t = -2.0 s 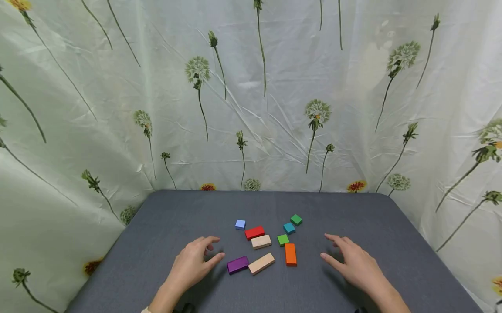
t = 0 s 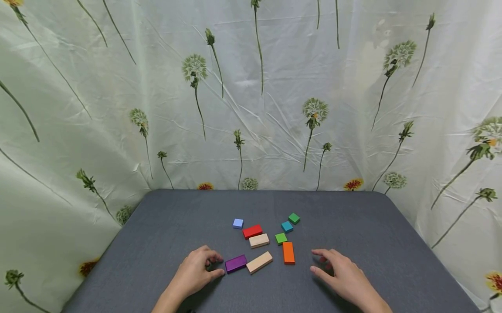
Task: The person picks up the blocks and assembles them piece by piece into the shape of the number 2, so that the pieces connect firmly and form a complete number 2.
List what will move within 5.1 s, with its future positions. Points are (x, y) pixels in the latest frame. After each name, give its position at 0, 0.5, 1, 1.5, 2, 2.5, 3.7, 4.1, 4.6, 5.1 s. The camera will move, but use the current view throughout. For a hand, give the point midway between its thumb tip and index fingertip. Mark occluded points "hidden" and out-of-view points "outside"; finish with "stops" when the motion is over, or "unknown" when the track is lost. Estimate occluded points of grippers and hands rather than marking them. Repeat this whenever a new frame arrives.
purple rectangular block: (235, 263) (235, 263) (235, 263) (236, 263) (239, 268) (242, 271) (245, 282) (245, 283) stops
left hand: (220, 271) (222, 271) (224, 272) (226, 272) (228, 276) (231, 279) (234, 288) (234, 291) (235, 293) unknown
right hand: (308, 263) (307, 264) (308, 264) (308, 265) (307, 266) (306, 266) (288, 267) (278, 264) (269, 261) (266, 261)

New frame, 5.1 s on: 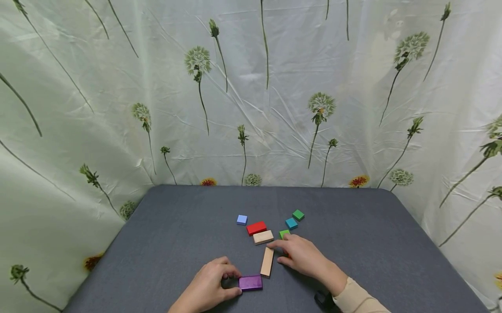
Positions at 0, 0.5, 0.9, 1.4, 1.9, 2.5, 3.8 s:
purple rectangular block: (250, 282) (250, 283) (251, 283) (251, 283) (251, 283) (253, 285) (259, 291)
plain wooden rectangular block: (267, 262) (268, 263) (268, 264) (270, 267) (276, 272) (281, 279) (286, 294)
right hand: (271, 258) (268, 258) (271, 260) (276, 264) (284, 272) (291, 282) (296, 302)

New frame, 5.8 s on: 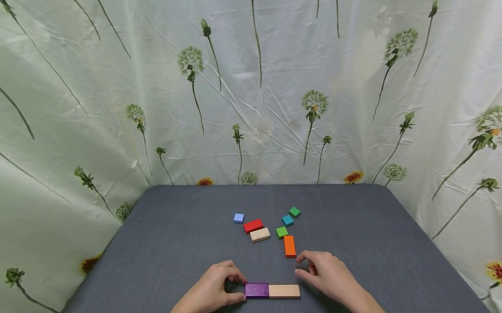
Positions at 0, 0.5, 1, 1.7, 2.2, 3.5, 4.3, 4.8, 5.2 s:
orange rectangular block: (290, 246) (290, 246) (289, 246) (289, 246) (288, 245) (280, 248) (271, 252) (262, 258) (257, 263)
right hand: (294, 273) (291, 258) (289, 255) (289, 254) (289, 254) (286, 253) (276, 255) (267, 259) (261, 263)

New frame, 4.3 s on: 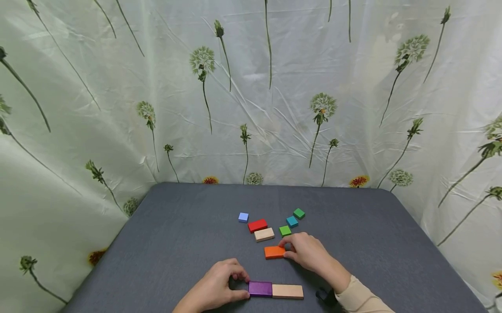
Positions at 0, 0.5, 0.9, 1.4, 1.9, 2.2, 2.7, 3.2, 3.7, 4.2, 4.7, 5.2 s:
orange rectangular block: (275, 252) (266, 258) (261, 262) (256, 268) stops
right hand: (280, 255) (271, 259) (265, 262) (260, 266) (260, 267) (260, 267) (260, 268) (261, 263) (268, 251) (269, 242) (269, 237) (269, 236)

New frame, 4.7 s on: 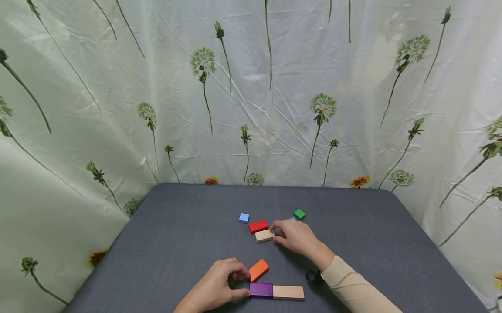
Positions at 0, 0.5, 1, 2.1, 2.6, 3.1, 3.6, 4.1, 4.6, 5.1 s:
plain wooden rectangular block: (265, 236) (265, 235) (265, 236) (267, 240) (270, 244) (272, 250) (273, 255) stops
right hand: (269, 238) (270, 237) (270, 236) (273, 240) (276, 244) (278, 248) (279, 254) stops

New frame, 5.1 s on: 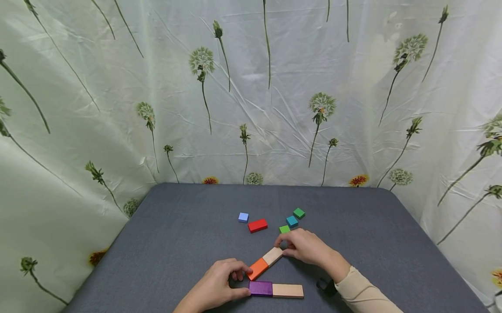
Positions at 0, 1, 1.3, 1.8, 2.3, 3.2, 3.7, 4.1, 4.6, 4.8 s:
light green square block: (285, 230) (285, 230) (285, 230) (284, 230) (283, 230) (281, 237) stops
right hand: (278, 254) (284, 235) (284, 232) (283, 232) (280, 234) (278, 241) stops

